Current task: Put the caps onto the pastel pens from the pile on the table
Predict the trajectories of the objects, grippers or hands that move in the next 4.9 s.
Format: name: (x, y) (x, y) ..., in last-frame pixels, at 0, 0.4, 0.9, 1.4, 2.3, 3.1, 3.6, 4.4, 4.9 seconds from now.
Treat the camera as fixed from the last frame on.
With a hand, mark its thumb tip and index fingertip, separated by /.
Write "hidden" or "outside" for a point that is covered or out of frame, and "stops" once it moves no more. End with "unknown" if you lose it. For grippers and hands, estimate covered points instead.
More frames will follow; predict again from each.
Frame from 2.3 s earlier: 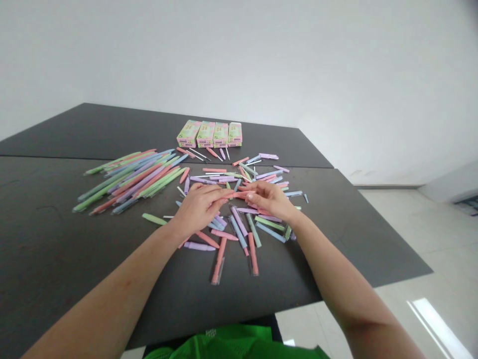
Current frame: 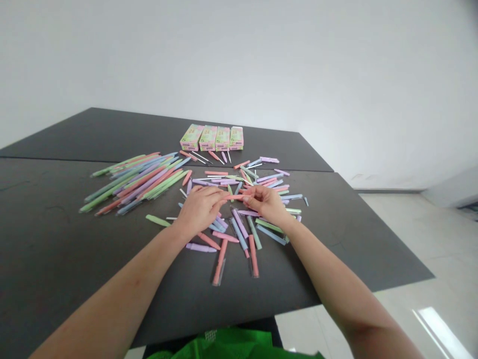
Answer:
pink pen: (234, 197) (195, 171) (174, 175) (177, 175) (181, 185) stops
purple pen barrel: (227, 182) (227, 182) (227, 182) (227, 182) (227, 185) (242, 181) (227, 195) (227, 194) (221, 194)
purple pen cap: hidden hidden hidden hidden hidden (246, 176) (235, 187) (241, 184) (237, 187)
left hand: (224, 200)/(231, 197) (186, 184)/(193, 171) (167, 185)/(172, 167) (193, 192)/(207, 181) (205, 201)/(217, 201) (204, 191)/(213, 186) (229, 197)/(229, 192) (229, 198)/(226, 193) (223, 188)/(229, 190)
right hand: (242, 199)/(243, 198) (250, 190)/(249, 191) (252, 189)/(250, 191) (241, 181)/(233, 181) (229, 188)/(232, 189) (245, 188)/(247, 189) (236, 200)/(237, 204) (241, 197)/(237, 195) (237, 196)/(234, 204)

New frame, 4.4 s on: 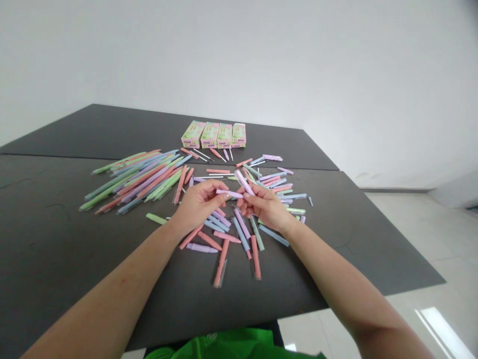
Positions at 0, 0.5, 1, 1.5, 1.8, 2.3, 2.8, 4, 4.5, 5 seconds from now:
purple pen barrel: (229, 193) (223, 193) (228, 193) (217, 196) (216, 196) (214, 195) hidden hidden (209, 191) (210, 193)
purple pen cap: (244, 182) (239, 186) (231, 199) (213, 183) (212, 182) (209, 181) hidden hidden (206, 177) (209, 179)
left hand: (232, 197)/(228, 192) (225, 187)/(231, 188) (228, 187)/(230, 188) (221, 181)/(219, 190) stops
right hand: (244, 196)/(239, 194) (239, 195)/(236, 203) (228, 207)/(232, 215) (270, 185)/(261, 183) (276, 189)/(266, 185) (267, 191)/(259, 188) (259, 193)/(257, 191) (264, 186)/(257, 185) (261, 195)/(252, 194) (279, 185)/(268, 185)

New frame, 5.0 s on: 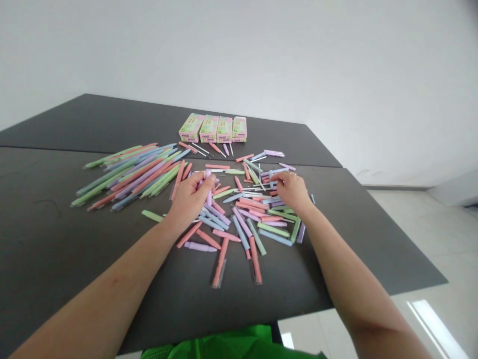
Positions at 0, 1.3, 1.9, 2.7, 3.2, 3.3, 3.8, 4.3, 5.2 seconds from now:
purple pen barrel: (208, 189) (214, 188) stops
left hand: (216, 178)/(212, 190) (227, 188)/(222, 197) (230, 191)/(224, 199) (231, 192)/(226, 199) (232, 192)/(226, 199) (232, 192)/(227, 199) (232, 193)/(227, 199) (233, 193)/(227, 200) (229, 191)/(227, 199)
right hand: (281, 182)/(269, 181) (287, 181)/(275, 177) (293, 183)/(280, 184) (300, 177)/(286, 172) (269, 197)/(251, 198) (271, 192)/(256, 192) (281, 184)/(269, 184) (268, 193)/(252, 186) (260, 204)/(252, 207)

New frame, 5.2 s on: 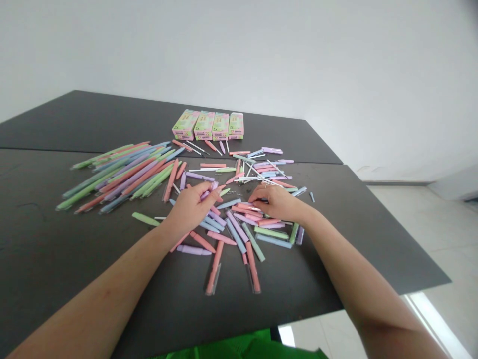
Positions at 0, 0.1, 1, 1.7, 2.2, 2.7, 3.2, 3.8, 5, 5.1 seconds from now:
pink pen: (171, 181) (171, 181) (171, 181) (171, 181) (171, 181) (171, 181) (171, 181) (168, 182) (182, 182) (182, 182)
purple pen barrel: (208, 191) (208, 191) (225, 206) (244, 225) stops
left hand: (224, 191)/(222, 200) (224, 192)/(221, 200) (231, 208)/(233, 208) (245, 228)/(246, 223) (244, 230)/(246, 225) (242, 229)/(242, 227) (244, 232)/(243, 228) stops
right hand: (256, 204)/(249, 207) (258, 204)/(251, 207) (241, 191)/(239, 195) (198, 201)/(185, 195) (203, 194)/(191, 191) (181, 200)/(174, 203) (199, 195)/(198, 196) (184, 195)/(165, 191) (211, 200)/(201, 191) (212, 203)/(201, 196)

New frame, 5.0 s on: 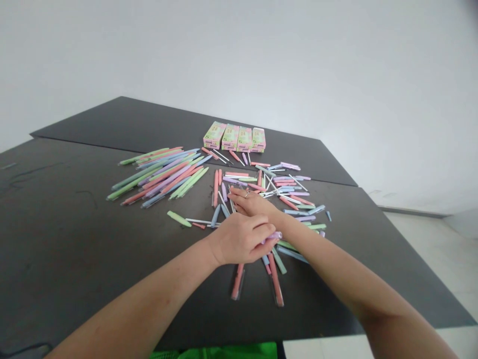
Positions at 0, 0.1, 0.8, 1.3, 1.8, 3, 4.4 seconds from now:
purple pen barrel: (274, 236) (273, 237) (273, 237) (264, 226) (263, 225) (244, 198) (247, 204)
left hand: (276, 239)/(270, 235) (276, 240)/(270, 236) (275, 241)/(270, 237) (268, 228)/(262, 226) (267, 227)/(261, 225) (258, 201)/(257, 200) (258, 206)/(259, 208)
right hand: (236, 206)/(227, 197) (236, 209)/(227, 201) (255, 195)/(251, 200) (262, 189)/(255, 188) (248, 187)/(247, 189) (267, 205)/(265, 203) (248, 183)/(241, 177)

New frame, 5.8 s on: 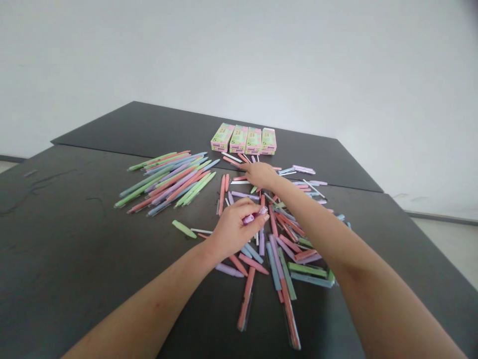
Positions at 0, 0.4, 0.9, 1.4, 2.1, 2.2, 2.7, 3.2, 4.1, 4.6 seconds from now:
left hand: (267, 216)/(268, 220) (270, 220)/(268, 226) (270, 221)/(269, 225) (270, 220)/(269, 225) (263, 213)/(261, 213) (263, 213)/(261, 212) (264, 212)/(261, 212) (265, 213)/(262, 214) (263, 212)/(262, 208) (261, 213)/(260, 205)
right hand: (248, 172)/(240, 164) (301, 178)/(292, 170) (291, 197)/(285, 187) (274, 212)/(270, 196) (326, 218)/(312, 207) (320, 218)/(307, 206) (328, 214)/(318, 207) (304, 230)/(295, 222) (304, 230)/(296, 224) (297, 227)/(296, 226)

